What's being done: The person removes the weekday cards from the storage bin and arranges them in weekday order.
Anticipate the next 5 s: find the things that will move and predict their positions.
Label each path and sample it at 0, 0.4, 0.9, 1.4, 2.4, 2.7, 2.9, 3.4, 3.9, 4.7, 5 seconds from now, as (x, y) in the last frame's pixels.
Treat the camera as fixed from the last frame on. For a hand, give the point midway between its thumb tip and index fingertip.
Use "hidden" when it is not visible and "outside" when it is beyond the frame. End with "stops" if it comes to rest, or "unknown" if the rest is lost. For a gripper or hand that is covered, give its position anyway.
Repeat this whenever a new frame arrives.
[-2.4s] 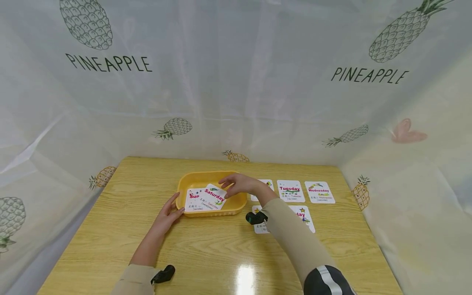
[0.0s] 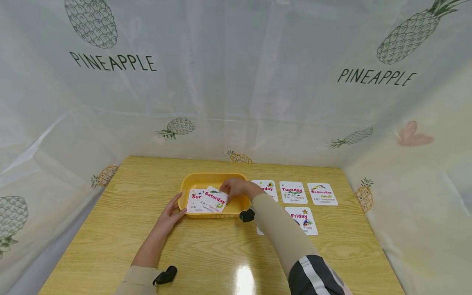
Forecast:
white Saturday flashcard: (214, 199) (212, 200) (207, 201) (208, 202) (207, 201) (207, 200) (208, 200) (214, 197) (225, 190) (250, 189) (260, 192)
right hand: (223, 199) (220, 199) (213, 199) (211, 199) (213, 200) (215, 202) (216, 201) (223, 196) (235, 186) (261, 182) (272, 185)

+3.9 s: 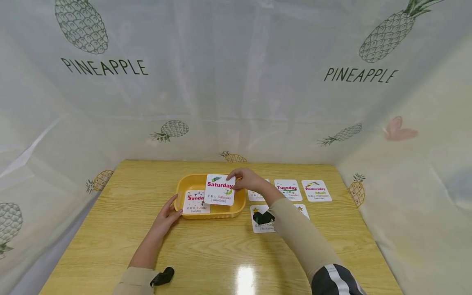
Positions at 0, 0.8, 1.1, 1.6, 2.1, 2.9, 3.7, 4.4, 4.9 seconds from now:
white Saturday flashcard: (220, 189) (244, 188) (254, 190) (269, 197) (282, 204) (300, 208) (319, 214) (328, 215) (329, 214)
right hand: (229, 186) (254, 181) (266, 183) (282, 191) (297, 197) (312, 204) (329, 209) (339, 211) (340, 212)

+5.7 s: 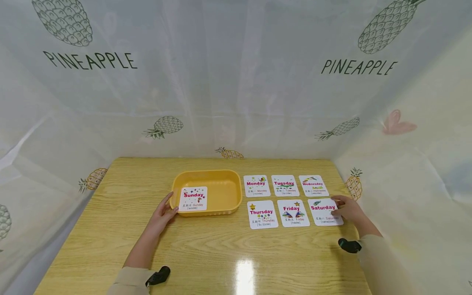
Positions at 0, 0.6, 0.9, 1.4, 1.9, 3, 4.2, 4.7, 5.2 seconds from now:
right hand: (337, 208) (335, 209) (335, 210) (336, 210) (335, 200) (268, 196) (215, 192) (207, 193) (200, 196)

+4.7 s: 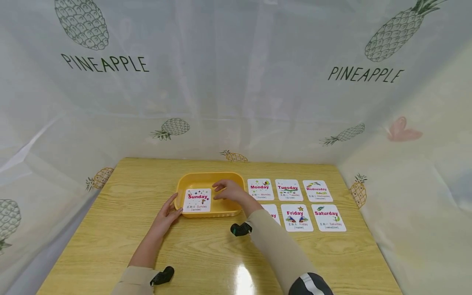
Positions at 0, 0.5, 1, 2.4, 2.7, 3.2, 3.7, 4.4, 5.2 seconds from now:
right hand: (212, 195) (205, 198) (204, 199) (205, 202) (205, 202) (204, 203) (206, 202) (205, 199) (207, 190)

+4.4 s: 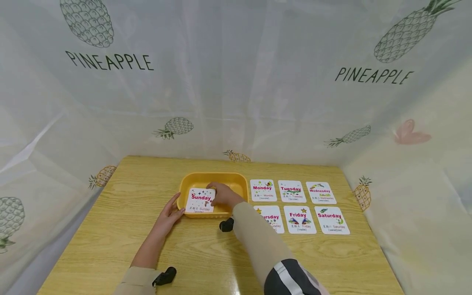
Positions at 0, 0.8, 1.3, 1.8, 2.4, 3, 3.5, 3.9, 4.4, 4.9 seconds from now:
white Sunday flashcard: (201, 201) (202, 197) (204, 190) (214, 193) (238, 198) (264, 220) (274, 241) (275, 251) stops
right hand: (208, 199) (210, 191) (215, 183) (226, 185) (251, 188) (278, 213) (288, 233) (289, 244) (288, 248) (287, 249)

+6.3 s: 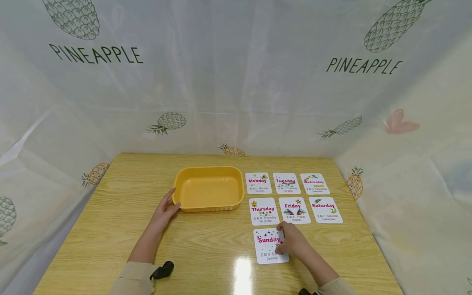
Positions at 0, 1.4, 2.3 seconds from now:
left hand: (176, 198) (172, 200) (166, 210)
right hand: (279, 245) (270, 228) (261, 229)

